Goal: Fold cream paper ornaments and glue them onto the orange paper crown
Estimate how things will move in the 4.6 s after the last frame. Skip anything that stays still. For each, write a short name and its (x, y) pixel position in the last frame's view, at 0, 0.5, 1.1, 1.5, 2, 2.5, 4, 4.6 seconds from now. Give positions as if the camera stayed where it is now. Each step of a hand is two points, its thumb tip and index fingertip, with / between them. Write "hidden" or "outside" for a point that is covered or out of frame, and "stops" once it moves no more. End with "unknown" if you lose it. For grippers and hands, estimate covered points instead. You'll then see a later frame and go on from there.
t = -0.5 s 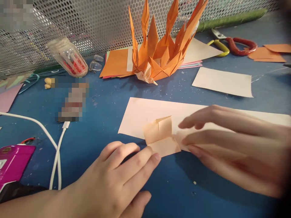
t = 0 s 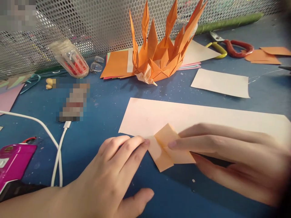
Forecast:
small folded cream paper: (167, 148) (169, 157) (168, 152) (168, 151) (172, 155) (171, 155) (174, 154) (177, 156)
left hand: (147, 178)/(150, 145) (140, 177)/(160, 156) (159, 216)/(174, 178) outside/(179, 175) (155, 216)/(176, 176) outside/(173, 170) (156, 210)/(175, 177) outside/(175, 176)
right hand: (198, 151)/(173, 151) (188, 179)/(177, 183) (175, 166)/(176, 164) (172, 162)/(172, 163) (174, 159)/(171, 148) (180, 156)/(172, 161) (188, 140)/(185, 154) (195, 139)/(176, 150)

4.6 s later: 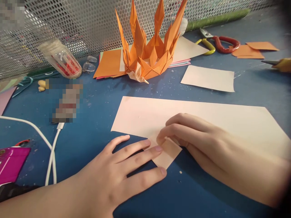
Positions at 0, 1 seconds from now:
small folded cream paper: (165, 151) (159, 140)
left hand: outside/(164, 169) (148, 208)/(157, 157)
right hand: (181, 133)/(164, 145) (172, 142)/(179, 137)

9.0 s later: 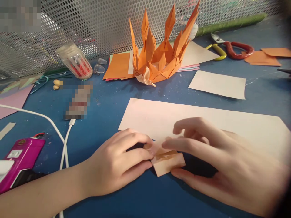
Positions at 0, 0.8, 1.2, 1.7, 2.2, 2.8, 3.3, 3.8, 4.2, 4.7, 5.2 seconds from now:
small folded cream paper: (166, 158) (179, 145) (178, 141) (177, 140) (176, 138) (177, 146) (179, 144) (183, 156) (180, 141) (177, 128) (171, 137)
left hand: (147, 156)/(152, 158) (175, 131)/(169, 123) (171, 130)/(169, 124) (173, 129)/(164, 139) (167, 124)/(161, 139) (170, 133)/(143, 141) (174, 126)/(152, 149) (172, 145)/(149, 151) (170, 130)/(151, 145) (158, 135)/(170, 125) (165, 147)/(173, 147)
right hand: (180, 160)/(166, 150) (177, 140)/(189, 142) (174, 131)/(177, 137) (176, 134)/(173, 139) (184, 130)/(173, 142) (178, 131)/(172, 142) (187, 129)/(174, 142) (182, 138)/(190, 158) (188, 167)/(181, 155) (211, 111)/(201, 124) (194, 142)/(196, 130)

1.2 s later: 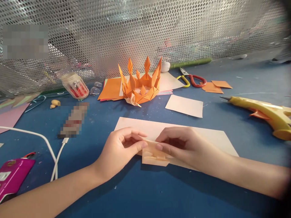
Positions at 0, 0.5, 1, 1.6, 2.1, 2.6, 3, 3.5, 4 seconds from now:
small folded cream paper: (155, 153) (154, 153) (152, 151) (153, 158) (154, 155) (157, 166) (154, 153) (154, 143) (150, 151)
left hand: (149, 144)/(148, 140) (150, 144)/(144, 152) (146, 140)/(142, 152) (149, 147)/(128, 154) (150, 141)/(135, 161) (151, 158)/(132, 163) (149, 144)/(134, 158) (140, 149)/(149, 140) (145, 159)/(153, 159)
right hand: (151, 145)/(156, 151) (152, 148)/(154, 153) (154, 144)/(153, 155) (152, 145)/(152, 155) (155, 144)/(154, 155) (151, 150)/(163, 167) (156, 172)/(156, 165) (175, 129)/(170, 139) (165, 153)/(167, 144)

